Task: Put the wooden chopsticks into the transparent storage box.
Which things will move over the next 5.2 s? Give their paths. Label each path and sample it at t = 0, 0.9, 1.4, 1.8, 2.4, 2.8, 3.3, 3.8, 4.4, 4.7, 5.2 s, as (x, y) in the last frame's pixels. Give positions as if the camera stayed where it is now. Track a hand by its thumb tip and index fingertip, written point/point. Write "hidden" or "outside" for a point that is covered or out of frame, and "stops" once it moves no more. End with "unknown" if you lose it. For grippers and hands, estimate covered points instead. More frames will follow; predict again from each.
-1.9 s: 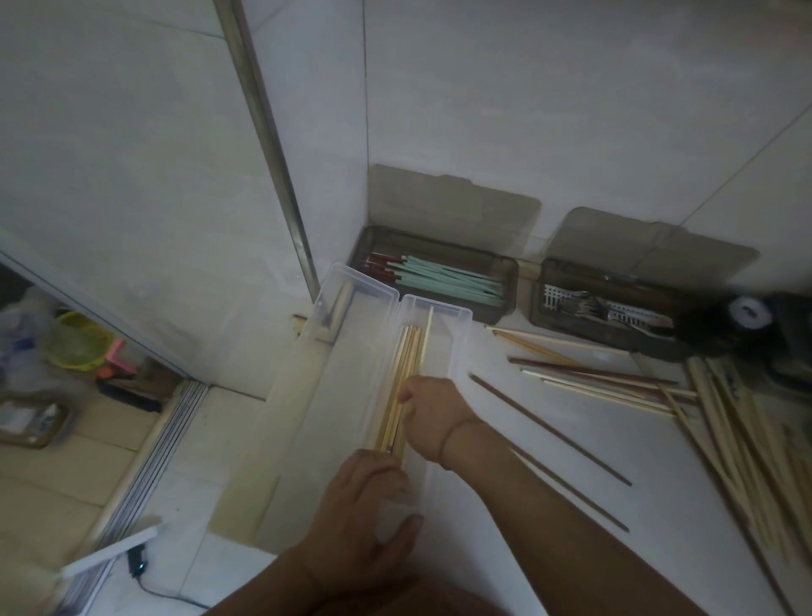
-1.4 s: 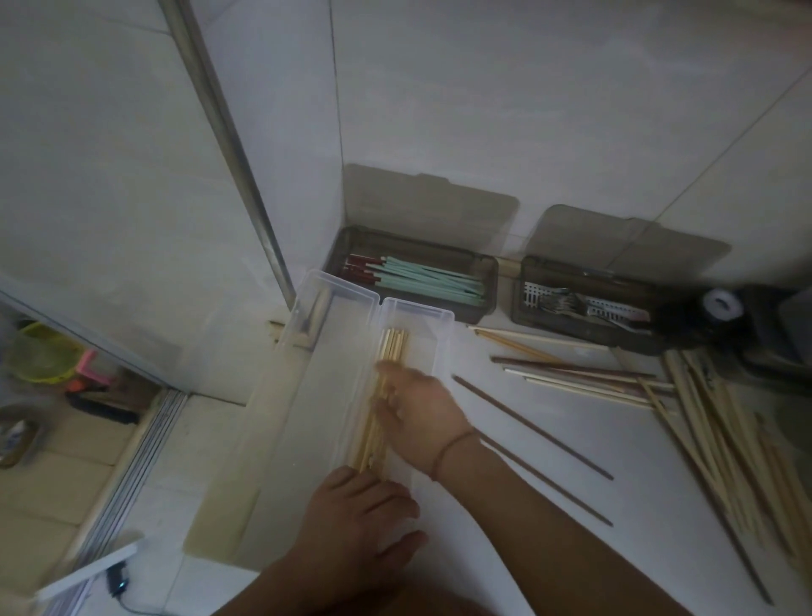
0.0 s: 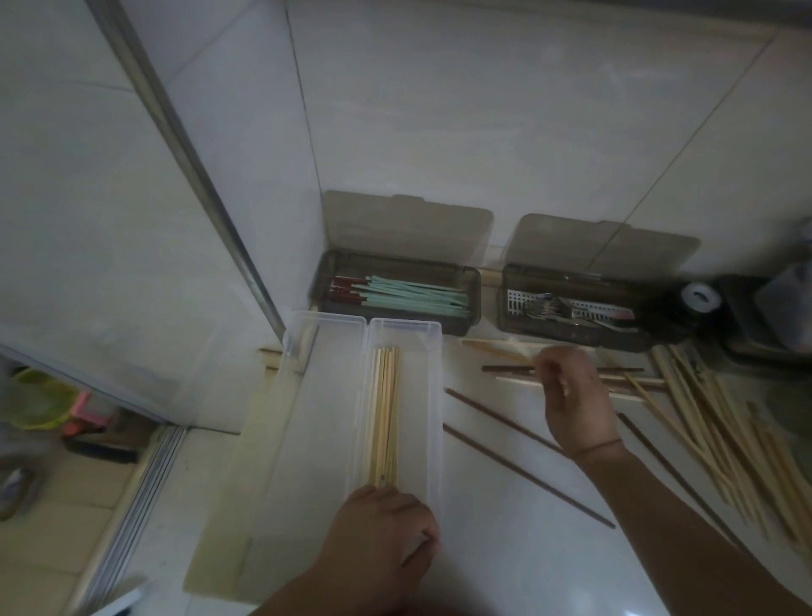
pair of pale wooden chopsticks: (558, 368) (413, 421) (425, 421) stops
pale wooden chopstick: (571, 397) (571, 397) (571, 390) (566, 405) (417, 369) (402, 415) hidden hidden hidden hidden hidden
yellow bamboo chopstick: (676, 427) (676, 427) (676, 427) (676, 427) (676, 427) (676, 427) (676, 427) (674, 424) (702, 423) (693, 397) (400, 414)
left hand: (437, 553)/(430, 543) (441, 554)/(438, 534) (441, 557)/(439, 538) (440, 555)/(440, 540) (436, 544)/(433, 550) (433, 549)/(437, 540) (435, 546)/(434, 545) (444, 542)/(448, 537) (443, 551)/(450, 542) (444, 549)/(451, 547) (439, 560)/(416, 572)
right hand: (542, 365)/(536, 361) (418, 382)/(406, 385) (555, 395)/(553, 388) (554, 411)/(553, 402) (416, 377)/(402, 368) (399, 435)/(394, 433) (470, 398)/(461, 388) (657, 439)/(672, 423) (705, 431)/(698, 412) (703, 414)/(698, 412) (404, 470)/(400, 463)

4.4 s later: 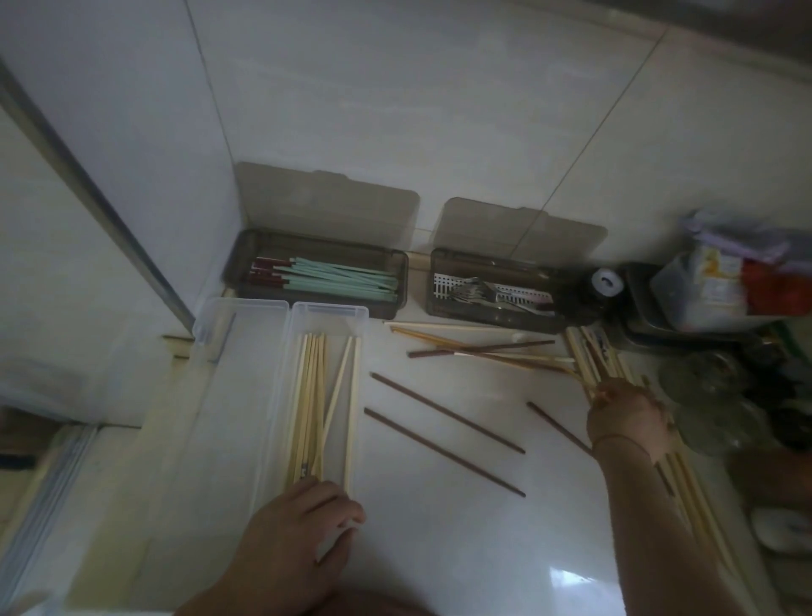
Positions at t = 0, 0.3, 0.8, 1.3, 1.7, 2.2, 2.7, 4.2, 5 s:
yellow bamboo chopstick: (603, 396) (592, 373) (314, 400) (323, 417) (366, 414) (366, 414) (366, 414) hidden hidden
pale wooden chopstick: hidden hidden hidden hidden (608, 410) (600, 404) (605, 399) (372, 421) (372, 421)
left hand: (355, 535)/(362, 525) (357, 533)/(363, 530) (347, 545)/(318, 560) (352, 526)/(338, 528) (378, 539)/(367, 532) (385, 542)/(370, 529) (384, 541)/(372, 535) stops
right hand: (605, 404)/(600, 387) (600, 388)/(595, 386) (318, 457)/(315, 450) (329, 464)/(331, 452) (501, 403)/(497, 392) (602, 411)/(607, 427) (608, 411)/(614, 426) (582, 411)/(580, 399) (606, 430)/(596, 433)

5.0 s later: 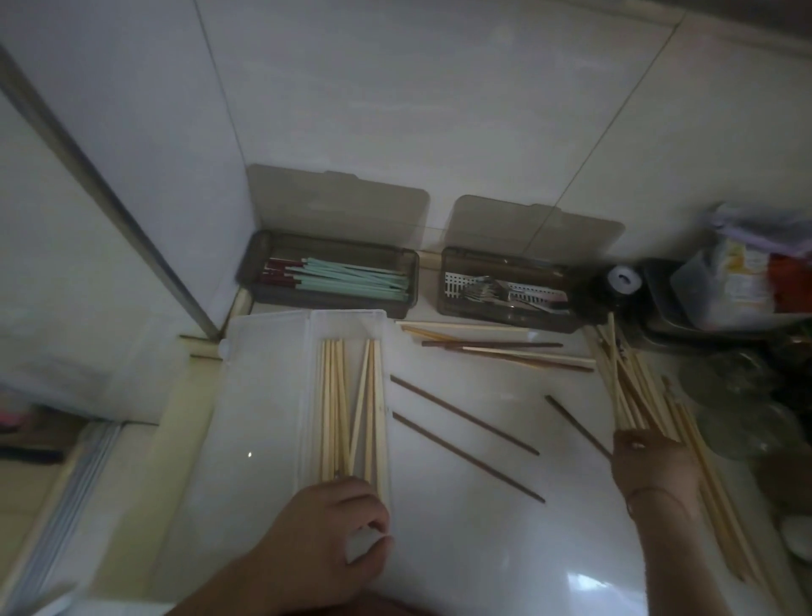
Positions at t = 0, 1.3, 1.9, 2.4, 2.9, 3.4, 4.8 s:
pale wooden chopsticks: (620, 400) (371, 415) (371, 415) (371, 415) (371, 415) (371, 415) hidden
bunch of wooden chopsticks: (665, 419) (665, 419) (659, 422) (649, 427) (631, 456) (530, 420) (483, 406)
dark brown chopstick: (603, 450) (603, 450) (603, 450) (647, 470) (619, 497) (528, 482) (465, 471)
brown wooden chopstick: hidden hidden hidden hidden hidden (491, 416) (471, 407)
left hand: (393, 541)/(385, 534) (374, 538)/(366, 530) (391, 552)/(383, 540) (399, 538)/(386, 534) (395, 542)/(388, 533) (392, 546)/(386, 534) (380, 543)/(370, 552)
right hand: (623, 432)/(613, 435) (384, 424)/(371, 415) (612, 428)/(665, 410) (629, 431)/(655, 417) (618, 476)/(632, 449) (515, 441)/(514, 404) (359, 406)/(349, 400)

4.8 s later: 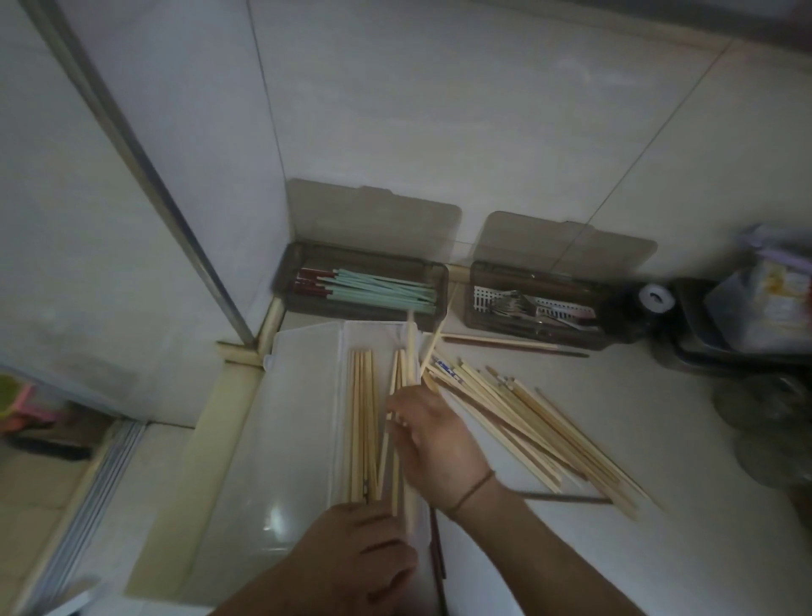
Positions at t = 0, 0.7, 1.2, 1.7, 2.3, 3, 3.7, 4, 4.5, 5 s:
pale wooden chopstick: (411, 413) (407, 430) (407, 430) hidden hidden hidden hidden hidden hidden hidden
pale wooden chopstick: hidden (589, 447) (594, 451) (488, 355) (389, 420) hidden hidden hidden hidden hidden
pale wooden chopstick: (433, 345) (433, 345) (433, 345) (433, 345) (433, 345) (456, 361) (394, 421) hidden hidden hidden
pale wooden chopstick: hidden hidden hidden hidden hidden hidden hidden hidden (509, 428) (501, 383)
right hand: (395, 418)/(384, 412) (549, 395)/(543, 389) (592, 447)/(587, 445) (494, 356)/(486, 350) (381, 380)/(381, 386) (460, 386)/(451, 382) (399, 497)/(391, 484) (515, 422)/(513, 413) (499, 425)/(507, 420) (503, 394)/(509, 397)

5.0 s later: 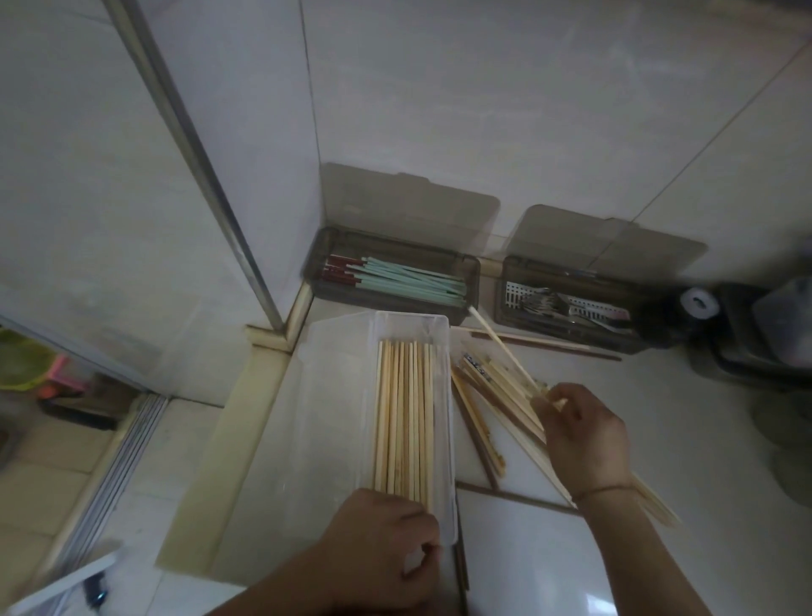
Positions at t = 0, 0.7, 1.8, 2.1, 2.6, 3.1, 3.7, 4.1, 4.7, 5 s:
pale wooden chopstick: (535, 385) (427, 385) hidden hidden hidden hidden hidden hidden hidden hidden
brown wooden chopstick: (523, 425) (523, 425) (535, 420) (552, 419) (555, 437) (555, 437) (555, 437) hidden hidden hidden
pale wooden chopstick: (525, 338) (525, 338) (525, 338) (525, 338) (534, 343) (569, 317) (411, 417) (412, 421) (412, 421) hidden
dark brown chopstick: (546, 347) (546, 347) (546, 347) (546, 347) (552, 366) (559, 366) stops
pale wooden chopstick: hidden hidden hidden hidden hidden hidden hidden (589, 439) (462, 390) (423, 416)
right hand: (537, 396)/(543, 399) (421, 400)/(422, 397) (525, 409)/(526, 405) (537, 388)/(535, 391) (531, 362)/(520, 342) (558, 337)/(571, 320) (415, 440)/(415, 441) (582, 427)/(583, 420) (460, 420)/(438, 413) (427, 467)/(418, 463)

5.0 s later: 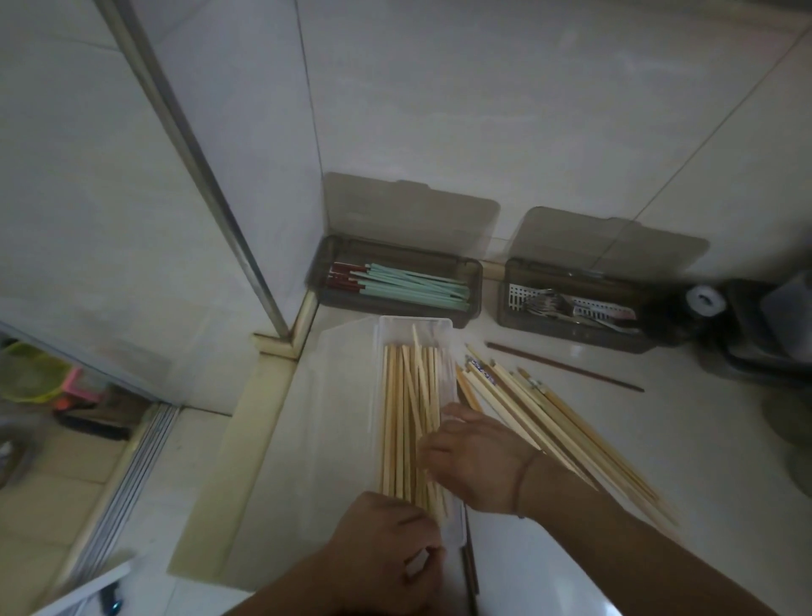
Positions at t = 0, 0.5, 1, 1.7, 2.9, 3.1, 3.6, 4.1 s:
pale wooden chopstick: hidden (589, 440) (599, 449) (427, 424) hidden hidden hidden hidden
pale wooden chopstick: hidden hidden hidden hidden (572, 439) (573, 439) (525, 376) (427, 406)
right hand: (434, 470)/(424, 467) (580, 412)/(574, 407) (595, 438)/(584, 429) (434, 457)/(431, 448) (567, 433)/(564, 428) (567, 433)/(564, 428) (540, 376)/(532, 375) (411, 439)/(401, 421)

